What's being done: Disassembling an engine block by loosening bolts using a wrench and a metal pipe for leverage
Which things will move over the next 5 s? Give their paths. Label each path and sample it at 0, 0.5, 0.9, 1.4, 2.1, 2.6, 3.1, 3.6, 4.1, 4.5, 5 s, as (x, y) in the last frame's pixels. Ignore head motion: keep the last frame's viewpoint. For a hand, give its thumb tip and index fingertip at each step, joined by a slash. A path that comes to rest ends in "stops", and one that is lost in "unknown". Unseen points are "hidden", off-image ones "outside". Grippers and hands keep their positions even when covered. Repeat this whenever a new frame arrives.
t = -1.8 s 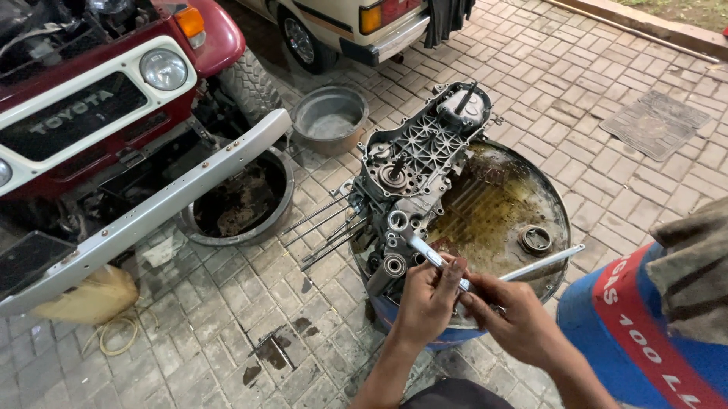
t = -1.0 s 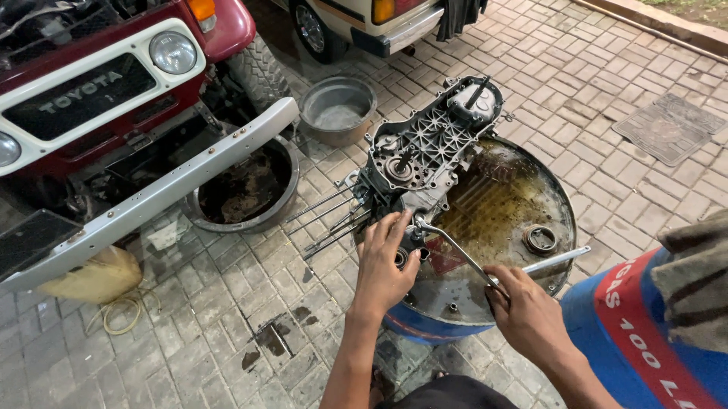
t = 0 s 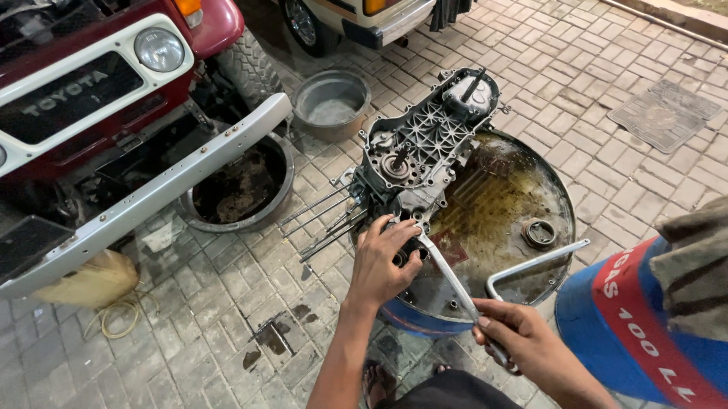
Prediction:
silver offset ring wrench: (457, 290) (468, 274) (448, 192) (379, 187) (459, 292) (450, 193) (367, 198) (426, 306) (478, 225) (416, 173) (364, 250)
left hand: (416, 255)/(420, 231) (422, 258)/(407, 228) (421, 263)/(396, 224) (420, 261)/(377, 220) (422, 265)/(385, 221) (422, 270)/(386, 223) (419, 269)/(382, 223) (418, 267)/(387, 224) (424, 269)/(388, 222) (422, 268)/(387, 221) (426, 267)/(393, 227)
right hand: (478, 319)/(455, 313) (490, 306)/(474, 300) (472, 154)/(484, 157) (335, 170)/(340, 164) (477, 333)/(474, 335) (472, 164)/(480, 165) (313, 189)/(313, 180) (406, 401)/(431, 384) (507, 215)/(508, 223) (401, 125)/(412, 125) (302, 291)/(303, 278)

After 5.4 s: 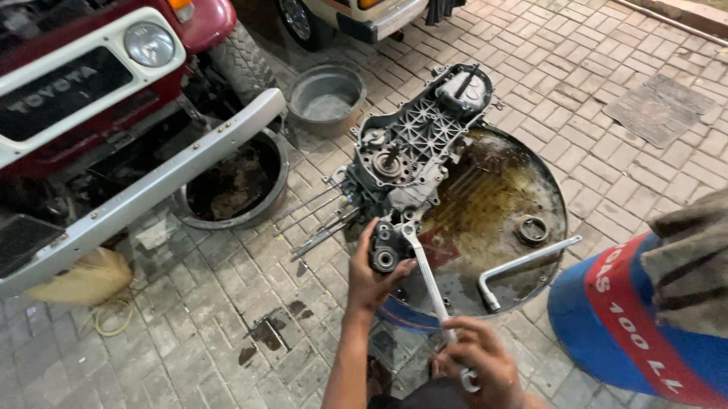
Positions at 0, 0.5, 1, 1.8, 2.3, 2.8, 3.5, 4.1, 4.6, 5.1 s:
silver offset ring wrench: (436, 298) (455, 201) (363, 187) (475, 269) (422, 177) (364, 249) (470, 216) (372, 186) (420, 304) (464, 208)
right hand: (441, 359)/(444, 358) (482, 178)/(486, 170) (316, 154)/(313, 144) (513, 297)/(510, 299) (427, 131)/(436, 140) (302, 286)/(307, 283) (494, 200)/(498, 210) (328, 167)/(330, 164) (399, 362)/(403, 354) (485, 184)/(492, 204)

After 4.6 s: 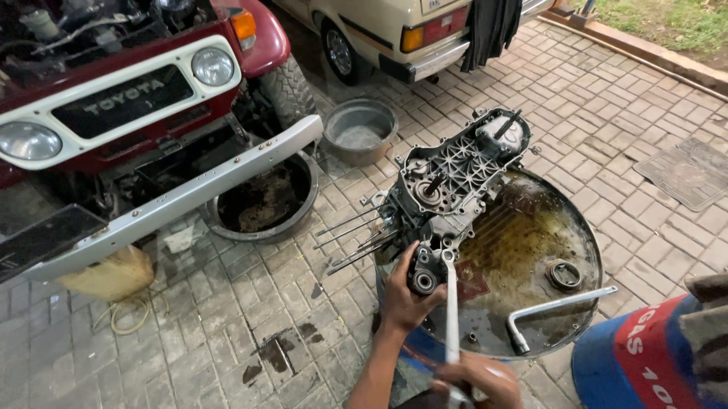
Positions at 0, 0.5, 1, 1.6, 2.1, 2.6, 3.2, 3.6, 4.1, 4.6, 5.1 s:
silver offset ring wrench: (453, 323) (496, 238) (372, 234) (508, 270) (393, 201) (507, 288) (387, 218) (514, 308) (424, 191) (528, 247) (525, 277)
right hand: (429, 379)/(434, 371) (518, 217)/(525, 237) (369, 243)/(374, 239) (521, 264)/(519, 278) (391, 217)/(402, 224) (509, 279)/(502, 289) (399, 235)/(408, 235) (479, 276)/(474, 278) (413, 224)/(418, 232) (501, 254)/(497, 273) (489, 251)/(478, 258)

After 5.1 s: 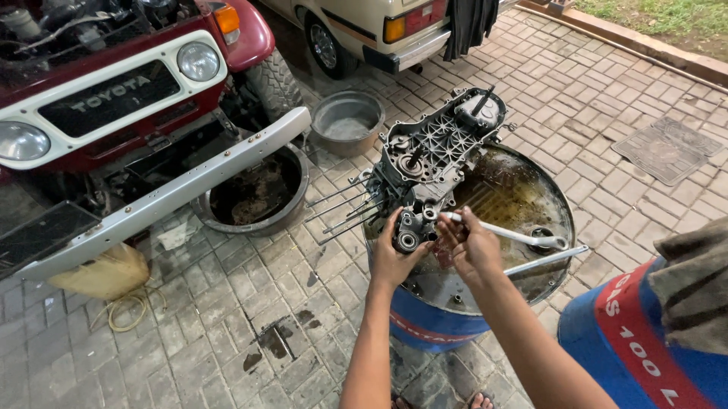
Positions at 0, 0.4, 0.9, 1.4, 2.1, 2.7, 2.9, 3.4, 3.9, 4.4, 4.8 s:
silver offset ring wrench: (500, 232) (489, 256) (490, 234) (425, 161) (477, 267) (456, 173) (401, 163) (457, 277) (454, 181) (439, 157) (391, 166)
right hand: (468, 211)/(458, 218) (463, 223)/(453, 225) (458, 212)/(448, 227) (417, 183)/(430, 195) (454, 260)/(452, 251) (430, 175)/(438, 184) (392, 186)/(399, 189) (436, 243)/(436, 251) (443, 171)/(452, 187) (426, 156)/(433, 170) (388, 179)/(402, 188)

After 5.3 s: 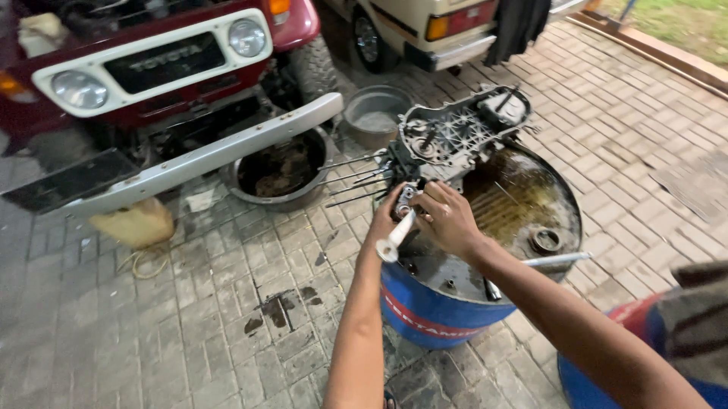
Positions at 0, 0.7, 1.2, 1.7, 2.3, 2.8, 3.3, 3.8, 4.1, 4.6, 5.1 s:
silver offset ring wrench: (405, 224) (454, 153) (442, 140) (498, 196) (487, 225) (482, 224) (456, 146) (384, 222) (481, 217) (394, 145) (480, 224)
left hand: (412, 213)/(409, 179) (428, 209)/(406, 175) (427, 211)/(404, 176) (430, 214)/(406, 178) (427, 212)/(405, 177) (417, 210)/(406, 175) stops
right hand: (409, 210)/(414, 205) (436, 149)/(441, 167) (428, 140)/(430, 152) (465, 178)/(473, 189) (460, 192)/(465, 204) (454, 193)/(456, 205) (435, 155)/(441, 158) (396, 206)/(398, 208) (471, 190)/(461, 200) (398, 168)/(406, 175) (458, 185)/(446, 194)

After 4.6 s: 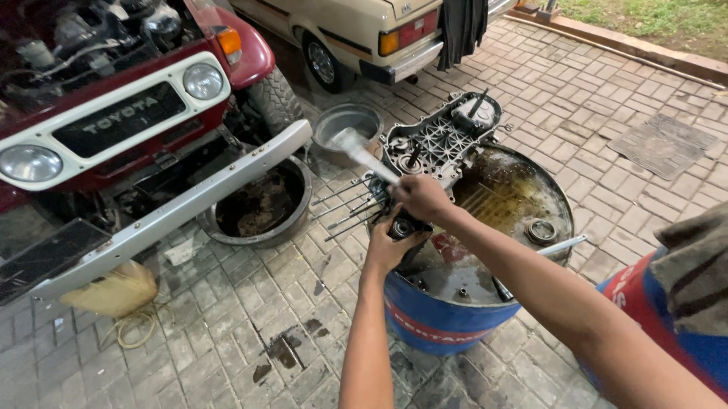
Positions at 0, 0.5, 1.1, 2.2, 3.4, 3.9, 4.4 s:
silver offset ring wrench: (384, 173) (486, 237) (369, 205) (356, 208) (488, 243) (494, 238) (482, 207)
right hand: (393, 195)/(401, 200) (457, 202)/(446, 213) (394, 211)/(397, 212) (373, 230)/(383, 234) (455, 214)/(447, 218) (454, 210)/(445, 215) (451, 196)/(448, 211)

